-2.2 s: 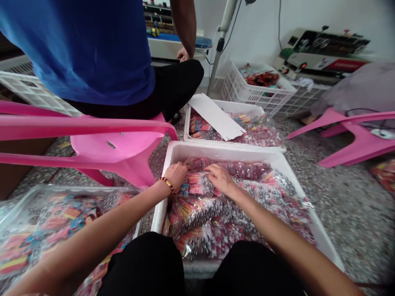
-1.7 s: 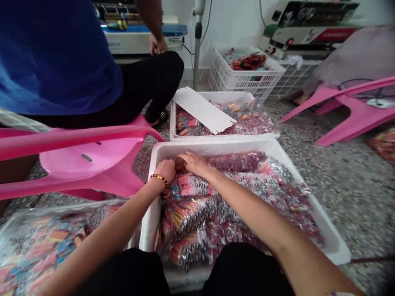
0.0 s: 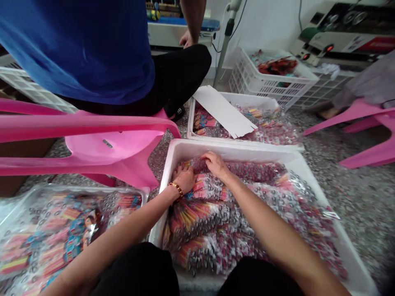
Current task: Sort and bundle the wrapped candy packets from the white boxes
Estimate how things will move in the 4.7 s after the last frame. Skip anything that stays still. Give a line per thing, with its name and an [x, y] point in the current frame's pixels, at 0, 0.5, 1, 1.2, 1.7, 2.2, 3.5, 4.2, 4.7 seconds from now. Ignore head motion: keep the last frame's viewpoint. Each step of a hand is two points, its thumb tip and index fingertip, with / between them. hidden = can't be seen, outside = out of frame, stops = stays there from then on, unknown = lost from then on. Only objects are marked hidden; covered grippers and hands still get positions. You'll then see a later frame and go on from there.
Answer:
left hand: [196, 175]/[192, 172] [195, 173]/[191, 169] [194, 174]/[197, 170] [189, 203]/[189, 205] [172, 230]/[172, 232] [174, 241]/[178, 222] [170, 220]/[168, 225] [180, 240]/[179, 234] [188, 259]/[183, 252]
right hand: [207, 160]/[199, 160] [202, 163]/[196, 162] [213, 192]/[205, 189] [213, 218]/[209, 216] [215, 229]/[208, 226] unknown

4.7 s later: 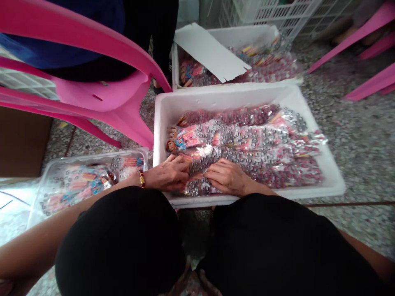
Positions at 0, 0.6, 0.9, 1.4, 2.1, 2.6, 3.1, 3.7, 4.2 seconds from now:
left hand: [187, 186]/[183, 183] [184, 181]/[189, 180] [175, 179]/[178, 181] [167, 177]/[171, 181] [169, 180]/[173, 178] [189, 163]/[189, 161] [185, 153]/[184, 156] [198, 155]/[201, 157] [205, 161]/[211, 158]
right hand: [210, 178]/[207, 178] [212, 181]/[208, 181] [193, 186]/[193, 185] [192, 183]/[192, 183] [183, 188]/[180, 186] [209, 170]/[203, 169] [222, 160]/[214, 160] [233, 161]/[225, 160] [228, 173]/[226, 174]

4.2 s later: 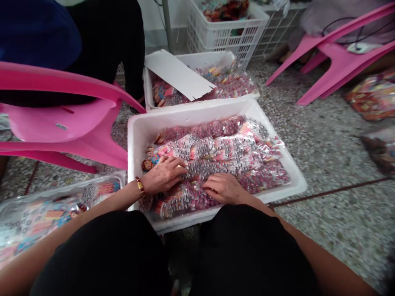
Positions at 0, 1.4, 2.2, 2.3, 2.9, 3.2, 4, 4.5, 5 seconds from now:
left hand: [182, 179]/[187, 174] [183, 203]/[197, 197] [183, 202]/[188, 201] [183, 203]/[186, 202] [183, 202]/[190, 200] [187, 206]/[199, 195] [184, 206]/[188, 201] [186, 208]/[195, 200] [185, 208]/[189, 201]
right hand: [206, 187]/[204, 187] [204, 198]/[204, 201] [206, 197]/[203, 199] [206, 195]/[205, 197] [206, 196]/[204, 198] [204, 196]/[203, 199] [200, 197]/[201, 197] [199, 192]/[194, 188] [200, 189]/[193, 185]

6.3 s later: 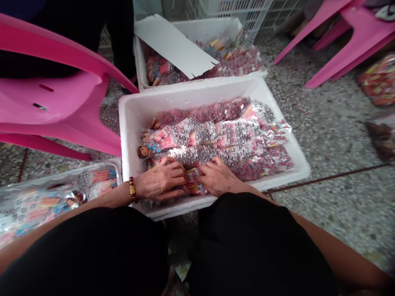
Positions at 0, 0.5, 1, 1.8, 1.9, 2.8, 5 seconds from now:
left hand: [184, 191]/[185, 188] [184, 191]/[187, 187] [187, 194]/[198, 183] [197, 198]/[203, 183] [198, 198]/[209, 179] [196, 192]/[200, 187] [257, 136]/[247, 139]
right hand: [201, 180]/[201, 182] [199, 181]/[198, 183] [208, 183]/[204, 184] [222, 184]/[216, 184] [220, 183]/[213, 185] [212, 174]/[207, 174] [285, 147]/[279, 140]

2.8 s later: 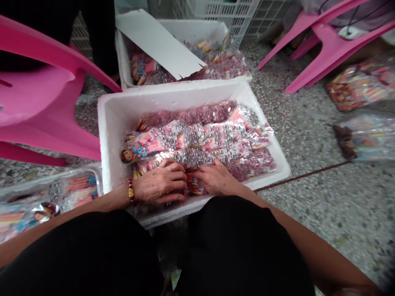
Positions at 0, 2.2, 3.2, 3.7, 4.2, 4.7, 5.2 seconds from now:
left hand: [184, 197]/[188, 191] [243, 140]/[235, 142] [253, 145]/[262, 135] [254, 143]/[263, 135] [252, 143]/[256, 140] [238, 131]/[239, 123] [242, 131]/[242, 120]
right hand: [202, 177]/[197, 177] [269, 149]/[264, 142] [279, 137]/[272, 130] [273, 144]/[267, 132] [267, 146]/[259, 135] [257, 124]/[252, 117] [252, 125]/[246, 116]

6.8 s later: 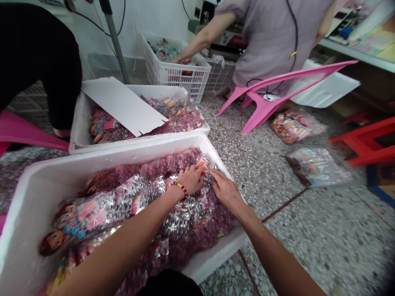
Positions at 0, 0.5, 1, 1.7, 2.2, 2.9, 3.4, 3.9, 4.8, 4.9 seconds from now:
left hand: [205, 184]/[204, 170] [206, 185]/[206, 170] [205, 185]/[205, 171] [206, 181]/[202, 171] [167, 171]/[168, 171] [166, 175]/[167, 173] [166, 175]/[167, 173] [166, 175]/[167, 174] [169, 181]/[166, 182] [168, 181]/[165, 181]
right hand: [216, 181]/[209, 172] [213, 166]/[208, 161] [209, 161]/[204, 157] [199, 156]/[195, 155] unknown

